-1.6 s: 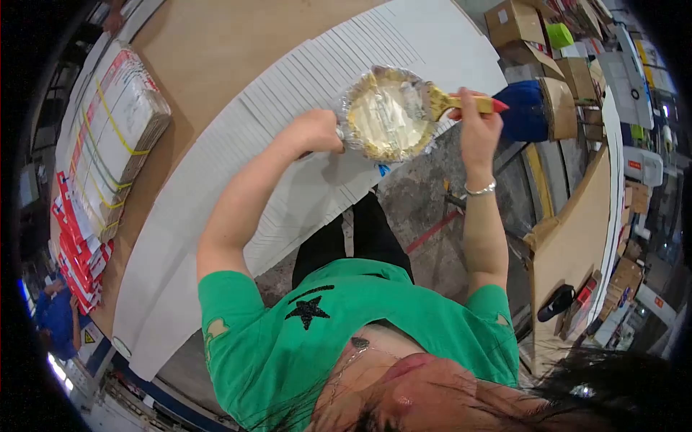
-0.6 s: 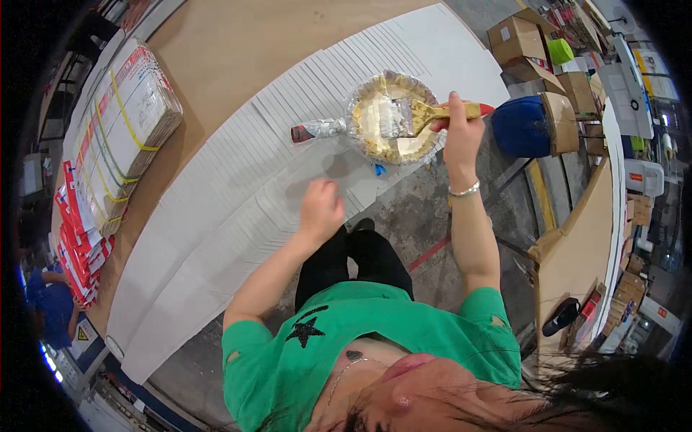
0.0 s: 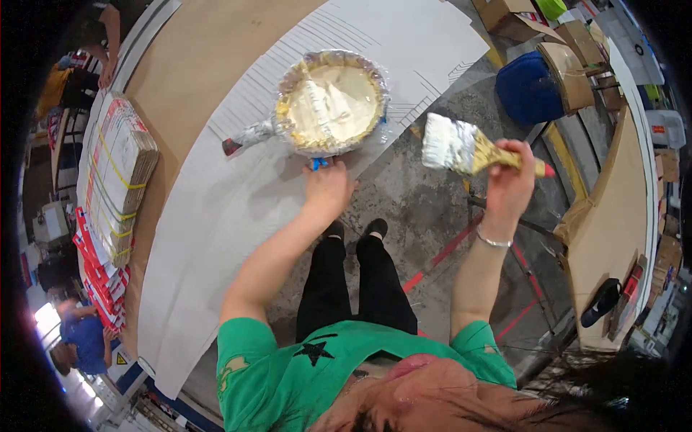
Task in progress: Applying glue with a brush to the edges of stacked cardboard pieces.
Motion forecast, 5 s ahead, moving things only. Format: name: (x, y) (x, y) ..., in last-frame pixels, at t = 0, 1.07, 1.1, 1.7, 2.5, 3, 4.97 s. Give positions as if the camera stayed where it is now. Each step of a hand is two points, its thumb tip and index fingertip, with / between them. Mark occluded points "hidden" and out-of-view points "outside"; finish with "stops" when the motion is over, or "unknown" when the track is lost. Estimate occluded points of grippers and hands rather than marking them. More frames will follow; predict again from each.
yellow glue brush with red tip: (483, 153) (416, 179) (417, 175) (425, 165) (459, 127) (473, 110) (396, 180)
fanned stack of white cardboard pieces: (254, 178) (253, 200) (252, 201) (251, 208) (255, 219) (246, 225) (269, 179)
left hand: (353, 186)/(336, 167) (329, 183)/(329, 172) (329, 184)/(329, 173) (329, 187)/(332, 173) (324, 200)/(324, 184) (313, 212)/(312, 203) (342, 180)/(341, 171)
right hand: (525, 147)/(510, 145) (442, 173)/(432, 177) (441, 172)/(430, 176) (457, 153)/(448, 158) (479, 115)/(471, 120) (494, 101)/(483, 106) (405, 178)/(405, 181)

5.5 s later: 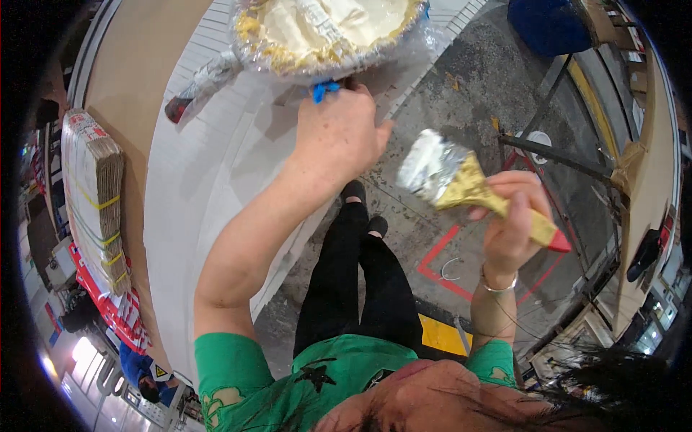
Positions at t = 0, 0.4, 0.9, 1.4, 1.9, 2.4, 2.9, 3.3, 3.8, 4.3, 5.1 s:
yellow glue brush with red tip: (474, 188) (465, 212) (431, 173) (394, 215) (378, 216) (369, 224) (356, 246) (371, 235) (395, 297) (355, 278) (320, 286)
fanned stack of white cardboard pieces: (254, 146) (233, 181) (246, 164) (239, 177) (235, 189) (234, 191) (234, 194) (230, 207) (220, 237) (214, 233) (216, 242)
left hand: (379, 126)/(354, 106) (317, 195)/(277, 160) (293, 201)/(284, 168) (291, 202)/(286, 177) (295, 201)/(288, 170) (299, 202)/(291, 162) (304, 201)/(298, 163) (302, 196)/(301, 182) (287, 245)/(251, 216) (264, 248)/(253, 227) (264, 252)/(258, 232)
right hand: (510, 194)/(494, 195) (498, 220)/(488, 212) (451, 181)/(446, 180) (415, 204)/(410, 206) (394, 217)/(395, 218) (381, 234)/(378, 234) (360, 251)/(362, 253) (392, 241)/(387, 242) (425, 305)/(414, 300) (379, 281)/(370, 278) (333, 278)/(332, 280)

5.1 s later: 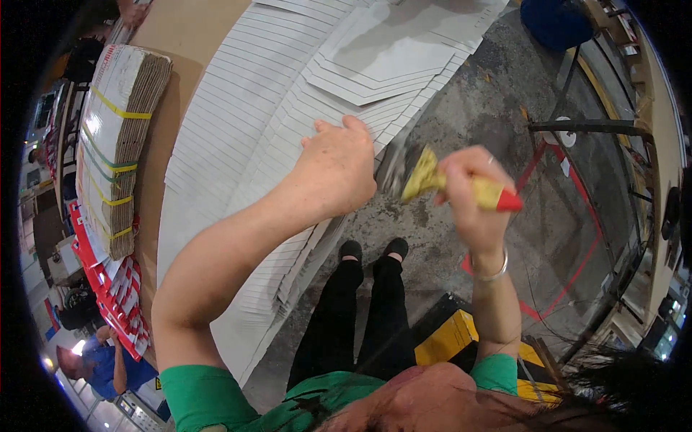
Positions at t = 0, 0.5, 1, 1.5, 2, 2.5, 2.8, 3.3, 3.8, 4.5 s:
yellow glue brush with red tip: (438, 178) (454, 159) (412, 232) (409, 238) (444, 286) (422, 239) (395, 251) (375, 266) (387, 278) (361, 295)
fanned stack of white cardboard pieces: (281, 146) (280, 153) (279, 157) (279, 157) (239, 227) (245, 216) (240, 218) (239, 224) (238, 226) (234, 239)
left hand: (346, 163)/(340, 138) (357, 174)/(340, 122) (345, 160)/(340, 140) (368, 165)/(349, 133) (324, 249)/(288, 208) (290, 246)/(284, 204) (291, 249)/(287, 217) (295, 246)/(291, 222) stops
right hand: (459, 159)/(455, 165) (465, 162)/(457, 169) (425, 218)/(427, 223) (432, 226)/(429, 232) (482, 285)/(467, 285) (455, 238)/(441, 238) (418, 238)/(410, 238) (393, 257)/(389, 259) (410, 281)/(400, 280) (367, 296)/(365, 297)

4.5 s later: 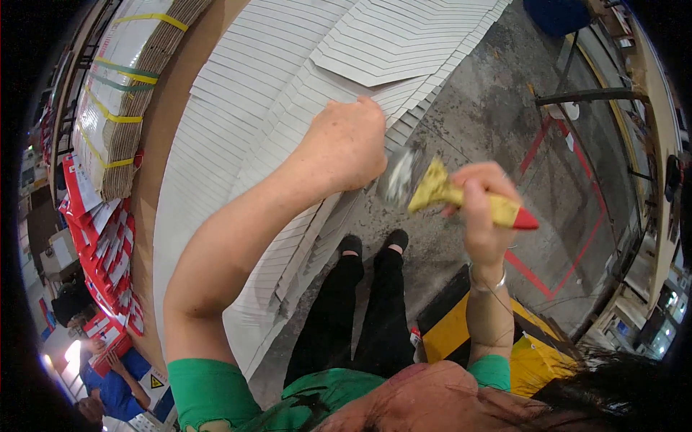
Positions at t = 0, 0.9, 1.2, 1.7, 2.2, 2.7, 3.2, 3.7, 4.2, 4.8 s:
yellow glue brush with red tip: (446, 189) (464, 259) (455, 250) (418, 218) (415, 208) (395, 236) (381, 277) (376, 283) (395, 319) (369, 289)
fanned stack of white cardboard pieces: (287, 130) (256, 192) (256, 192) (252, 200) (254, 200) (251, 210) (248, 211) (246, 217) (235, 256) (228, 264)
left hand: (360, 143)/(354, 126) (330, 232)/(297, 184) (321, 228)/(299, 179) (304, 231)/(296, 183) (306, 228)/(300, 190) (308, 226)/(304, 199) (310, 222)/(304, 196) (320, 228)/(314, 216) (314, 273)/(279, 236) (270, 296)/(258, 265)
right hand: (453, 188)/(450, 192) (496, 258)/(483, 258) (484, 250)/(471, 250) (441, 205)/(433, 206) (446, 193)/(436, 195) (407, 242)/(406, 246) (388, 274)/(387, 277) (389, 279)/(386, 282) (425, 325)/(414, 321) (389, 295)/(382, 291)

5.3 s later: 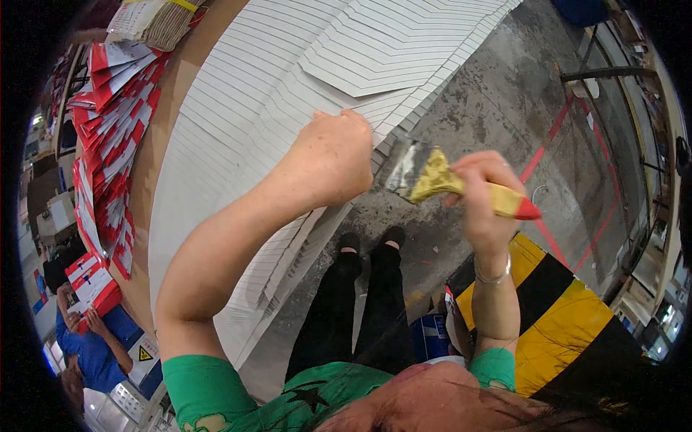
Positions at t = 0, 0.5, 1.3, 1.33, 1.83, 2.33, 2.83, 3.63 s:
yellow glue brush with red tip: (447, 180) (436, 186) (448, 230) (452, 234) (440, 260) (389, 256) (359, 280) (367, 287)
fanned stack of white cardboard pieces: (281, 124) (283, 126) (281, 133) (281, 137) (248, 197) (245, 191) (241, 205) (241, 204)
left hand: (350, 154)/(341, 140) (357, 153)/(348, 142) (366, 157)/(354, 152) (368, 160)/(351, 153) (319, 243)/(283, 196) (296, 237)/(284, 222) (299, 241)/(290, 234) (303, 233)/(293, 230)
right hand: (473, 159)/(466, 160) (461, 184)/(456, 188) (473, 232)/(463, 233) (480, 236)/(468, 236) (475, 259)/(460, 257) (404, 250)/(402, 251) (369, 279)/(368, 279) (379, 287)/(377, 288)

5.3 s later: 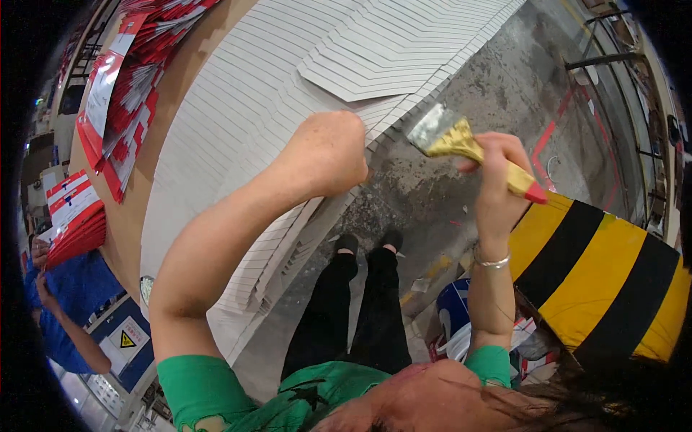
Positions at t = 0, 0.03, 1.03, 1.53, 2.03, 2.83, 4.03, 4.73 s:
yellow glue brush with red tip: (465, 145) (457, 146) (428, 184) (434, 234) (426, 270) (374, 259) (341, 285) (370, 333)
fanned stack of white cardboard pieces: (287, 119) (286, 121) (281, 124) (272, 138) (236, 195) (234, 205) (227, 210) (232, 251)
left hand: (348, 158)/(337, 146) (348, 158)/(337, 146) (350, 153)/(340, 152) (366, 156)/(344, 147) (298, 247)/(271, 204) (280, 239)/(276, 234) (290, 238)/(286, 231) (279, 289)/(238, 264)
right hand: (477, 146)/(471, 148) (465, 155)/(461, 157) (440, 187)/(437, 191) (458, 241)/(451, 241) (456, 271)/(445, 268) (385, 253)/(384, 257) (353, 290)/(353, 289) (399, 344)/(389, 336)

